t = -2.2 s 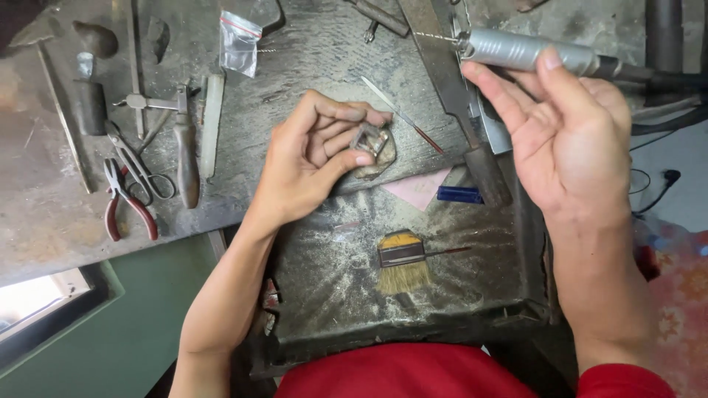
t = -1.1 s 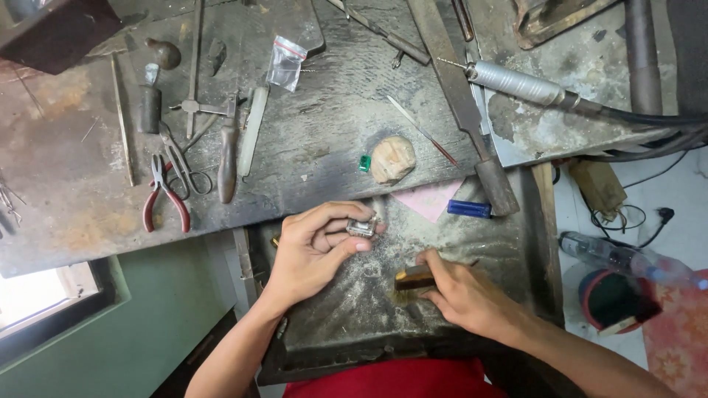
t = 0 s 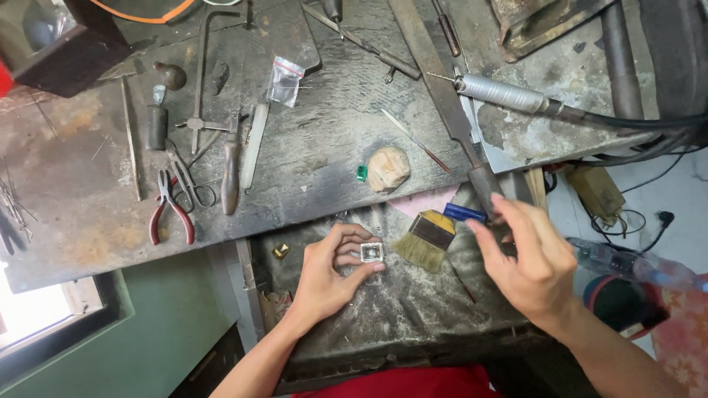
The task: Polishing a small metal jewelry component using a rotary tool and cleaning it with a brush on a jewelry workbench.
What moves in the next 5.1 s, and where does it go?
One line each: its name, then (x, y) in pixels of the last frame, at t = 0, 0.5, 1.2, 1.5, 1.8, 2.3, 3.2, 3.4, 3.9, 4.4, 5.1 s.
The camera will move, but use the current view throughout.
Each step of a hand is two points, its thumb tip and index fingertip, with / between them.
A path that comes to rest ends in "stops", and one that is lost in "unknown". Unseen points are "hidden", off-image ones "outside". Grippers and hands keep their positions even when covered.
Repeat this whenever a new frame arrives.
square silver ring setting: (372, 252) (370, 250) (367, 249) (369, 250) (367, 251) hidden hidden hidden (368, 255) (403, 135) (403, 149)
silver rotary tool handpiece: (503, 94) (503, 94) (512, 74) stops
large flat file with handle: (446, 102) (416, 103) (416, 101) (416, 101) (425, 93) (248, 163) (174, 107) (181, 108) stops
left hand: (382, 267)/(367, 236) (378, 265)/(365, 239) (379, 264)/(364, 239) (381, 264)/(366, 239) (377, 264)/(368, 238) (371, 263)/(355, 264) (342, 248)/(333, 238) (356, 261)/(347, 246) (377, 267)/(373, 241) (412, 151)/(409, 111) (407, 164)/(398, 131)
right hand: (474, 219)/(492, 198) (429, 214)/(452, 186) (518, 86)/(531, 64) (416, 205)/(443, 161) (441, 225)/(447, 205) (310, 292)/(324, 275) (172, 205)/(201, 180) (182, 202)/(206, 174) (355, 203)/(344, 196) (414, 142)/(417, 123) (413, 154)/(416, 144)

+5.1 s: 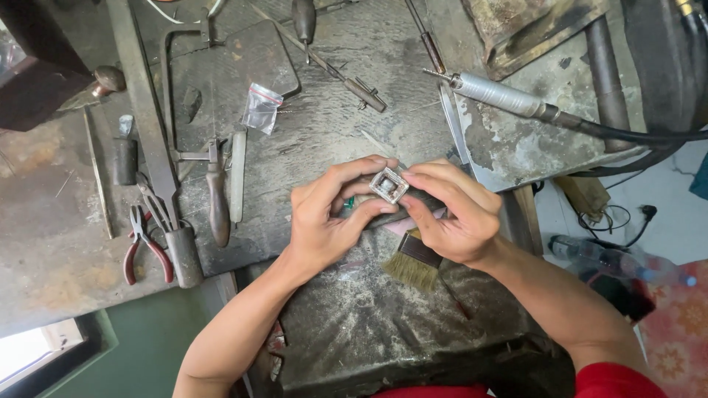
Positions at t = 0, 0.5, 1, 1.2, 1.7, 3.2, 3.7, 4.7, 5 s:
square silver ring setting: (389, 185) (392, 191) (392, 193) (392, 192) (392, 194) (398, 193) (398, 193) (377, 164) (372, 156)
left hand: (394, 199)/(383, 166) (396, 208)/(385, 168) (400, 206)/(392, 173) (401, 206)/(392, 171) (397, 210)/(384, 172) (396, 208)/(399, 170) (393, 209)/(397, 173) (379, 179)/(375, 146) (368, 173)/(366, 139)
right hand: (400, 190)/(403, 179) (402, 198)/(410, 184) (403, 196)/(410, 184) (402, 196)/(409, 184) (402, 198)/(406, 184) (409, 196)/(414, 188) (409, 197)/(413, 189) (483, 143)/(481, 133) (490, 100)/(528, 75)

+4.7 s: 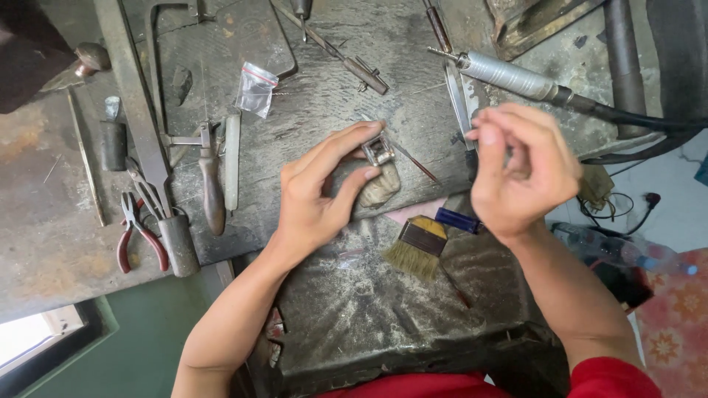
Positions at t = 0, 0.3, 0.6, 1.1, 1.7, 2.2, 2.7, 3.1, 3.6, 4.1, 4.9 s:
square silver ring setting: (378, 149) (373, 141) (363, 141) (377, 151) (384, 156) (385, 157) (384, 158) (384, 159) (383, 158) (384, 157) (387, 155)
silver rotary tool handpiece: (509, 76) (509, 76) (512, 77) (531, 162) (544, 196) (518, 169) (510, 157) (511, 102) (477, 115) (449, 126) (449, 126)
dark-handled pin vise: (302, 7) (302, 7) (302, 7) (302, 7) (302, 7) (302, 7) (302, 7) (302, 7) (302, 7) (310, 27) (432, 188)
left hand: (380, 166)/(376, 130) (369, 159)/(366, 123) (377, 168)/(374, 118) (372, 163)/(371, 134) (377, 169)/(383, 140) (378, 166)/(385, 143) (378, 167)/(373, 155) (375, 166)/(377, 152) (374, 168)/(369, 155) (378, 166)/(372, 157) (381, 166)/(363, 164)
right hand: (491, 127)/(489, 117) (499, 80)/(541, 53) (496, 92)/(514, 70) (524, 157)/(587, 140) (560, 192)/(572, 158) (482, 175)/(546, 147) (485, 160)/(539, 139) (514, 122)/(521, 116) (344, 58)/(305, 32) (311, 35)/(301, 5) (414, 188)/(396, 166)

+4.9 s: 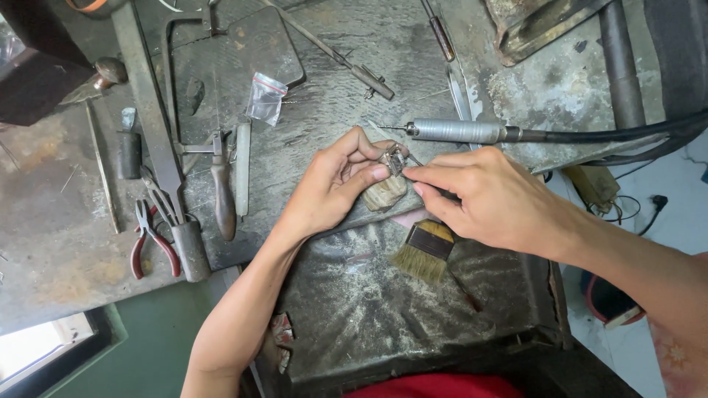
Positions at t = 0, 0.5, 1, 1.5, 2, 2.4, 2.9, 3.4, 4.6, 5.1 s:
square silver ring setting: (394, 159) (394, 160) (394, 160) (395, 161) (397, 161) (397, 159) (396, 160) (395, 158) (395, 157) (358, 144)
silver rotary tool handpiece: (457, 132) (457, 132) (457, 132) (457, 132) (457, 132) (457, 132) (457, 132) (457, 132) (542, 169) (528, 158)
dark-handled pin vise: (440, 190) (437, 187) (436, 187) (428, 184) (416, 176) (411, 171) (412, 166) (422, 69) (419, 36) (419, 36)
left hand: (388, 170)/(371, 168) (386, 172)/(372, 169) (387, 171)/(371, 168) (385, 171)/(370, 167) (387, 170)/(369, 168) (387, 169)/(373, 167) (388, 169)/(372, 167) (385, 169)/(371, 166) (390, 170)/(393, 140) (365, 150)/(364, 127)
right hand: (421, 192)/(403, 171) (412, 187)/(401, 170) (412, 188)/(402, 169) (412, 183)/(416, 184) (414, 180)/(442, 201) (414, 183)/(440, 202) (418, 192)/(445, 189) (407, 70)/(401, 44) (524, 170)/(574, 160) (511, 158)/(539, 141)

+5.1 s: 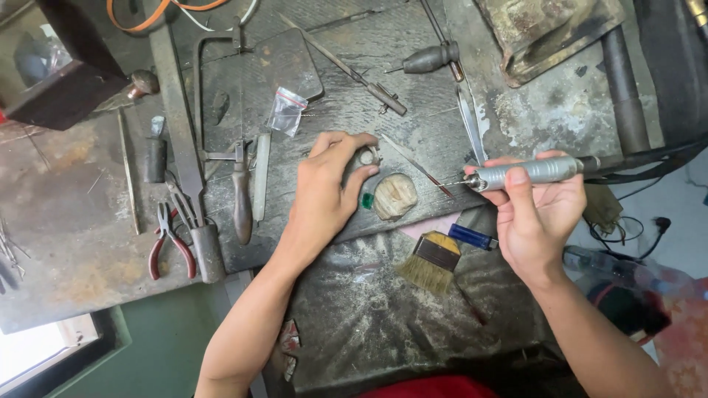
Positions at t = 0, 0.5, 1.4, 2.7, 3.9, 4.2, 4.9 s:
square silver ring setting: (367, 157) (365, 159) (365, 159) (403, 170) stops
silver rotary tool handpiece: (527, 174) (519, 187) (475, 189) (515, 179) (502, 183) stops
whitish wax stick: (261, 177) (257, 167) (373, 229) (285, 162) stops
left hand: (374, 163)/(373, 142) (272, 172)/(257, 156) (375, 228)/(372, 211) (395, 180)/(394, 169) (399, 182)/(384, 175) stops
right hand: (511, 174)/(537, 158) (503, 190)/(527, 167) (456, 194)/(482, 171) (488, 189)/(528, 168) (470, 190)/(517, 168) (465, 187)/(513, 162) (458, 185)/(492, 167)

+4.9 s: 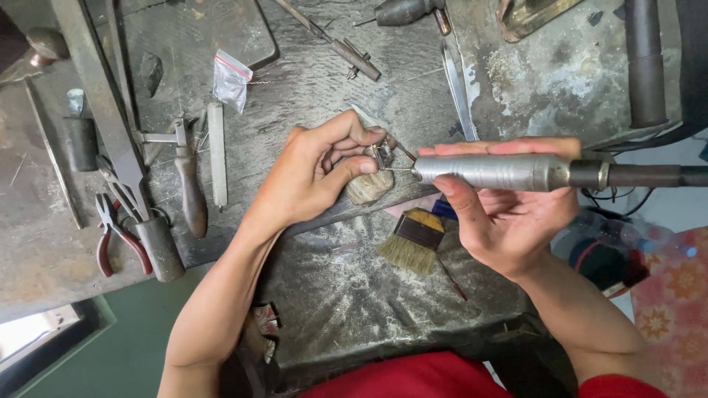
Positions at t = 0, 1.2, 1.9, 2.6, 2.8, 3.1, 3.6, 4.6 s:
silver rotary tool handpiece: (492, 172) (504, 177) (514, 185) (495, 175) (493, 169) (490, 167) (491, 170) (497, 173)
right hand: (443, 173)/(484, 153) (466, 182)/(552, 164) (474, 190)/(525, 166) (457, 178)/(509, 155) (445, 172)/(503, 142) (437, 175)/(485, 144) (433, 172)/(478, 148) (460, 179)/(522, 157)

